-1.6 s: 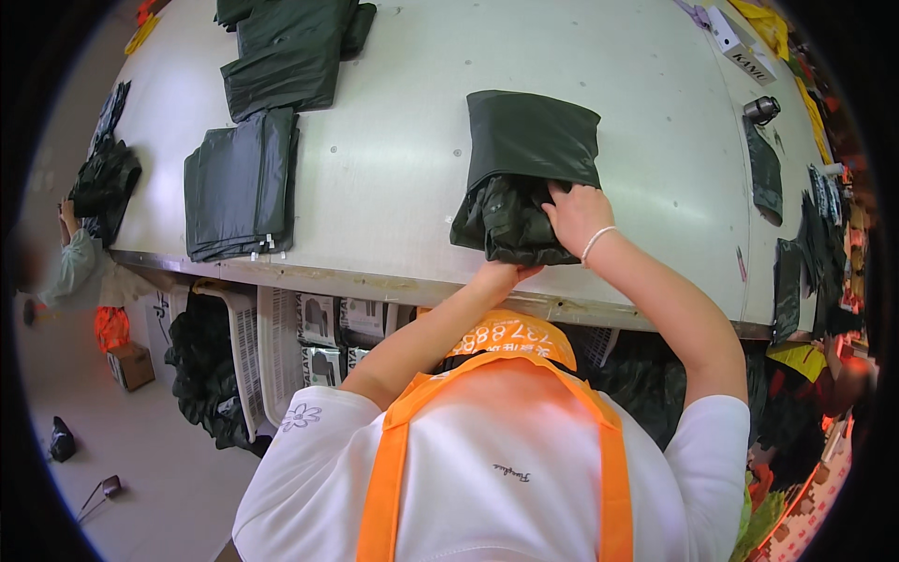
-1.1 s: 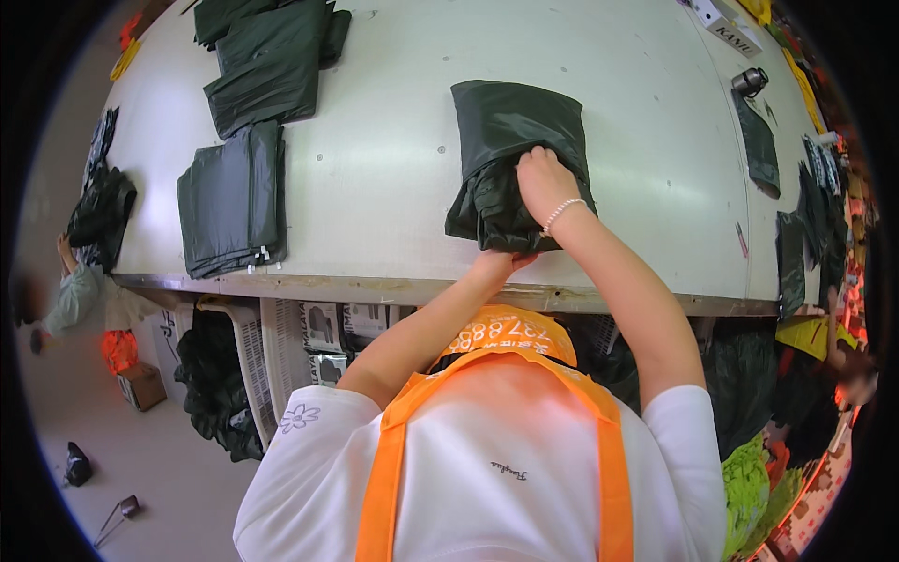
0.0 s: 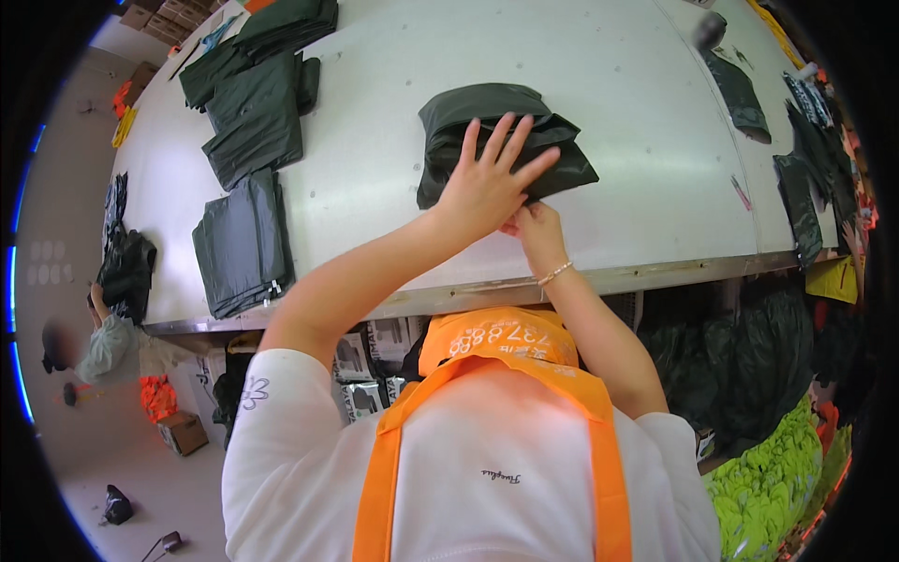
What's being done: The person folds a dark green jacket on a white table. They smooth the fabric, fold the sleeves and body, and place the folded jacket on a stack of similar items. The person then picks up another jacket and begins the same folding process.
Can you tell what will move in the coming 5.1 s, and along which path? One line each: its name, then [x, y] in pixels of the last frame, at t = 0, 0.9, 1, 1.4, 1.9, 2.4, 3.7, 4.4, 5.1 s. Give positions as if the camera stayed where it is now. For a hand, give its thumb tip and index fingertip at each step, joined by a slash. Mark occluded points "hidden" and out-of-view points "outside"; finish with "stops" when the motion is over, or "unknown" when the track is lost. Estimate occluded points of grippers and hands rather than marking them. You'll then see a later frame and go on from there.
dark green pouch with printed label: [499, 140] [509, 152] [509, 153] [517, 139] [510, 149] [513, 156] [480, 227] [467, 232] [469, 230]
left hand: [524, 196]/[558, 155] [525, 218]/[566, 193] [525, 215]/[567, 190] [520, 168]/[568, 151] [543, 205]/[572, 192] [540, 202]/[573, 186] [528, 243]/[538, 209] [519, 217]/[503, 182] [489, 196]/[485, 167]
right hand: [519, 204]/[507, 206] [537, 224]/[531, 237] [537, 224]/[531, 236] [546, 200]/[547, 192] [583, 211]/[595, 203] [511, 252]/[509, 244] [547, 271]/[557, 273] [513, 194]/[511, 190] [509, 194]/[514, 196]

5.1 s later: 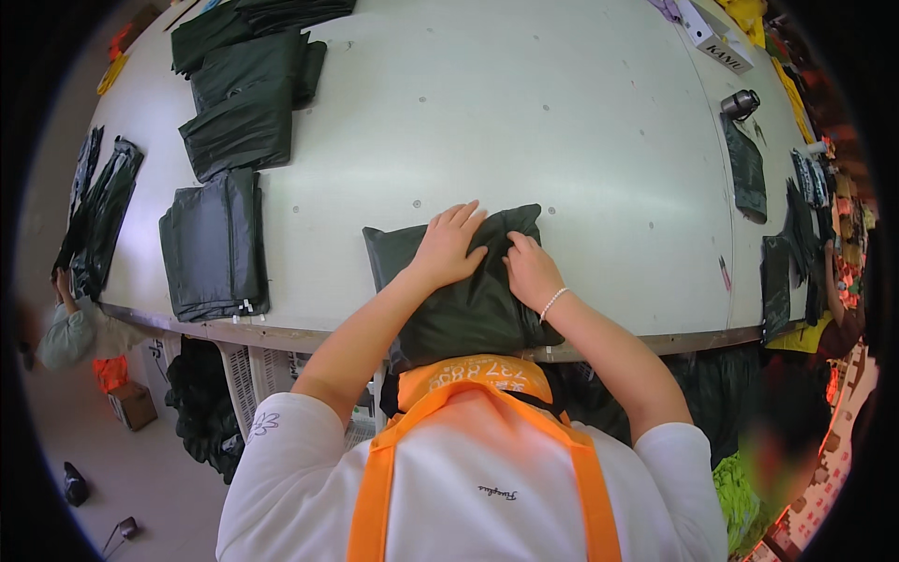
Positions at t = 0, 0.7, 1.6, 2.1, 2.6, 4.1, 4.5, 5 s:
dark green pouch with printed label: [461, 285] [468, 289] [463, 279] [470, 281] [470, 279] [428, 395] [337, 441] [337, 441]
left hand: [488, 255]/[489, 221] [499, 213]/[493, 213] [517, 236]/[481, 219] [519, 233]/[482, 221] [519, 234]/[484, 218] [398, 462]/[362, 461] [346, 496]/[341, 498] [406, 408]/[390, 391]
right hand: [509, 255]/[513, 256] [511, 221]/[511, 220] [539, 315]/[557, 285] [528, 269]/[522, 257] [529, 280]/[535, 281] [467, 396]/[454, 347] [398, 465]/[389, 442] [530, 411]/[531, 409]

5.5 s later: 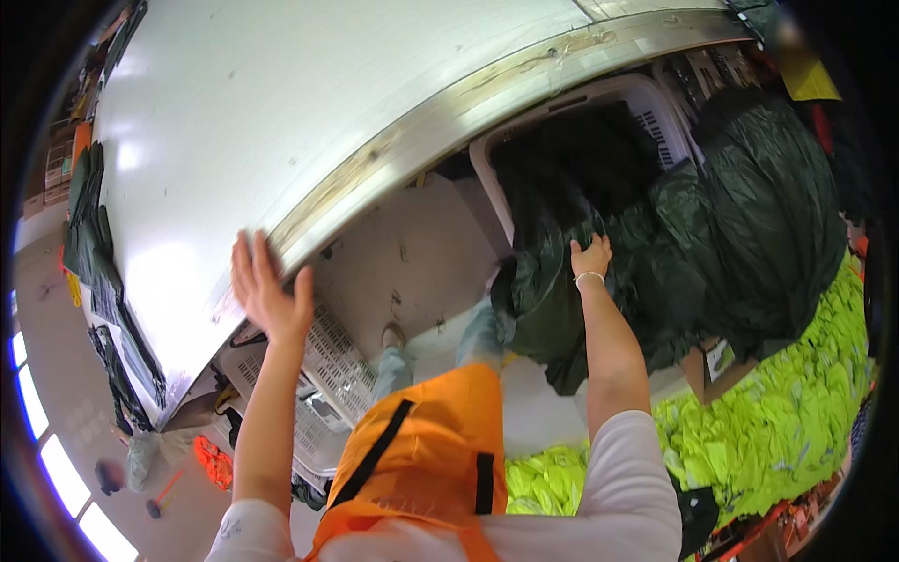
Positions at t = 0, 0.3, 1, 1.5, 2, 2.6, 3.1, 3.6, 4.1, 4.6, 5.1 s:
dark green hooded jacket: [555, 295] [552, 271] outside outside hidden outside hidden hidden [89, 219] [130, 146] [111, 199]
left hand: [303, 268]/[257, 235] [297, 265]/[255, 235] [438, 404]/[421, 330] outside [156, 381]/[141, 323] [129, 529]/[101, 512] [138, 441]/[133, 434] [113, 472]/[115, 480] [79, 216]/[68, 215] [144, 168]/[124, 163] [163, 226]/[196, 211]
right hand: [570, 245]/[593, 234] [560, 231]/[579, 218] outside [280, 510]/[313, 447] [177, 558]/[156, 545] [251, 505]/[205, 451] unknown

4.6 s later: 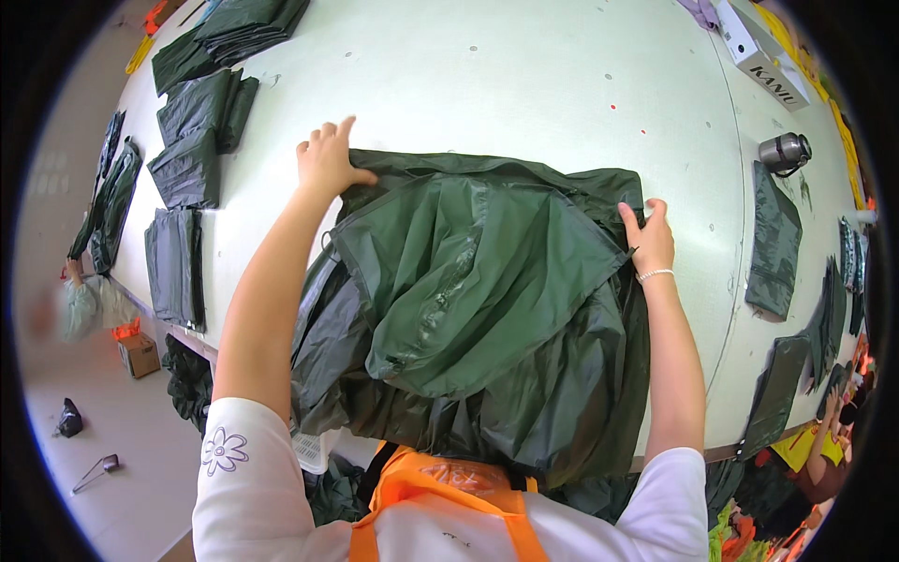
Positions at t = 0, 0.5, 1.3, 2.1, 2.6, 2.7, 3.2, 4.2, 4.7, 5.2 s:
dark green hooded jacket: [478, 309] [481, 293] [467, 295] [474, 302] [474, 300] [476, 299] [479, 295] [474, 289] [481, 291] [481, 294]
left hand: [366, 173]/[341, 126] [412, 358]/[421, 331] [446, 374]/[457, 360] [373, 339]/[361, 311] [464, 349]/[460, 344] [472, 322]/[467, 311] [482, 316]/[481, 308] [350, 273]/[348, 268] [353, 243]/[347, 227] [467, 320]/[469, 284]
right hand: [626, 206]/[652, 209] [510, 330]/[507, 327] [519, 362]/[530, 334] [563, 393]/[552, 372] [596, 275]/[599, 286] [589, 272]/[590, 288] [601, 260]/[608, 264] [485, 364]/[486, 353] [461, 401]/[471, 386] [684, 339]/[697, 322]

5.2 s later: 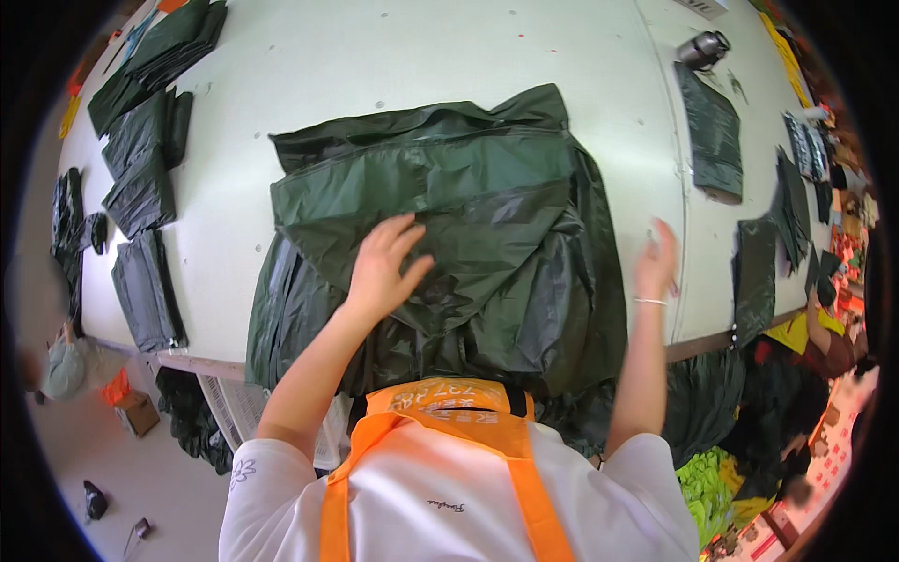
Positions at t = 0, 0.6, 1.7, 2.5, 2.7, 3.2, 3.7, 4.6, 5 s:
pink thread snips: [673, 285] [633, 186] [423, 140] [653, 245] [654, 262] [654, 273] stops
left hand: [428, 261]/[422, 228] [414, 148]/[410, 152] [408, 139]/[415, 145] [343, 233]/[338, 213] [327, 280]/[315, 255] [333, 311]/[319, 288] [393, 299]/[392, 275] [492, 255]/[498, 228] [491, 258]/[496, 232]
right hand: [643, 245]/[652, 226] [624, 196]/[631, 183] [434, 152]/[432, 136] [651, 248]/[661, 242] [658, 259]/[670, 250] unknown

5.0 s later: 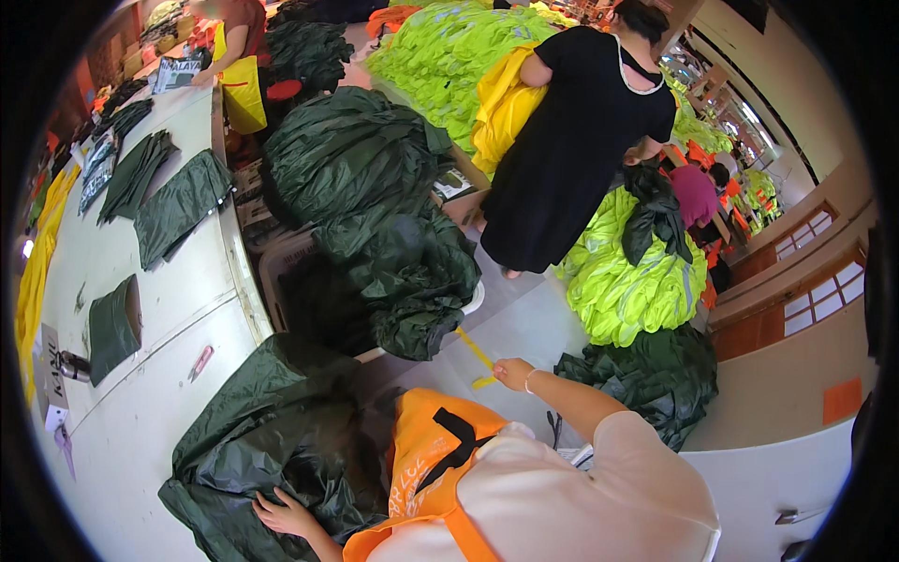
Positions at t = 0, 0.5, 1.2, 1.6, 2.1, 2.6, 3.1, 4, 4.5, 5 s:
dark green hooded jacket: [274, 450] [274, 450] [305, 513] [299, 514] [301, 519] [310, 510] stops
left hand: [272, 491]/[255, 495] [311, 560]/outside outside outside [265, 542]/[255, 544] [261, 554]/[267, 547] [287, 541]/[282, 539] [284, 538]/[269, 536] [265, 546]/[259, 548] [258, 550]/[249, 552]
right hand: [493, 374]/[495, 373] [345, 380]/[340, 378] [220, 484]/[229, 477] [207, 481]/[209, 477] [277, 528]/[266, 534] [265, 522]/[266, 505] [274, 529]/[264, 530] [232, 545]/[231, 545] [255, 531]/[252, 532] [244, 537]/[243, 535]

